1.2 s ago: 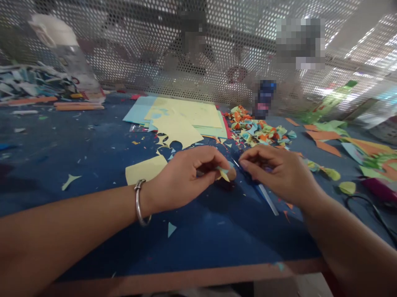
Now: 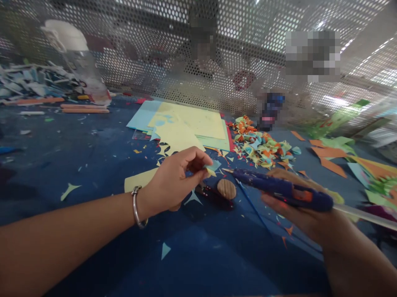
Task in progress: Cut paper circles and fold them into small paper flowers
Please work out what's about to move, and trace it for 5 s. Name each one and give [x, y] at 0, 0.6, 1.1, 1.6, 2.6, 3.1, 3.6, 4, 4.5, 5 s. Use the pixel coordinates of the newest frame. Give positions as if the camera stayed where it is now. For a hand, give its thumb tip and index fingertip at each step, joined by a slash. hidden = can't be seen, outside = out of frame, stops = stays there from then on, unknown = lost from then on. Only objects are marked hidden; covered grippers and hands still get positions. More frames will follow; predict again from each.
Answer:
small folded blue and yellow paper flower: [213, 168] [216, 176] [216, 176] [217, 177] [215, 176] [211, 173] [208, 180] [212, 182] [222, 194] [223, 197]
dark blue hot glue gun: [284, 190] [271, 198] [270, 201] [272, 202] [272, 203] [265, 186] [261, 189] [261, 191] [252, 200] [252, 200]
left hand: [207, 172]/[209, 167] [207, 178]/[213, 175] [207, 179]/[212, 176] [207, 180]/[213, 177] [209, 180]/[211, 174] [214, 179]/[208, 171] [210, 183]/[208, 178] [214, 186]/[212, 178] [226, 200]/[220, 191] [226, 205]/[222, 189]
right hand: [262, 196]/[265, 192] [255, 206]/[259, 204] [256, 209]/[261, 207] [256, 207]/[261, 207] [260, 207]/[266, 210] [270, 187]/[267, 188] [280, 193]/[269, 189] [275, 198]/[262, 183] [227, 202]/[229, 199] [226, 200]/[228, 207]

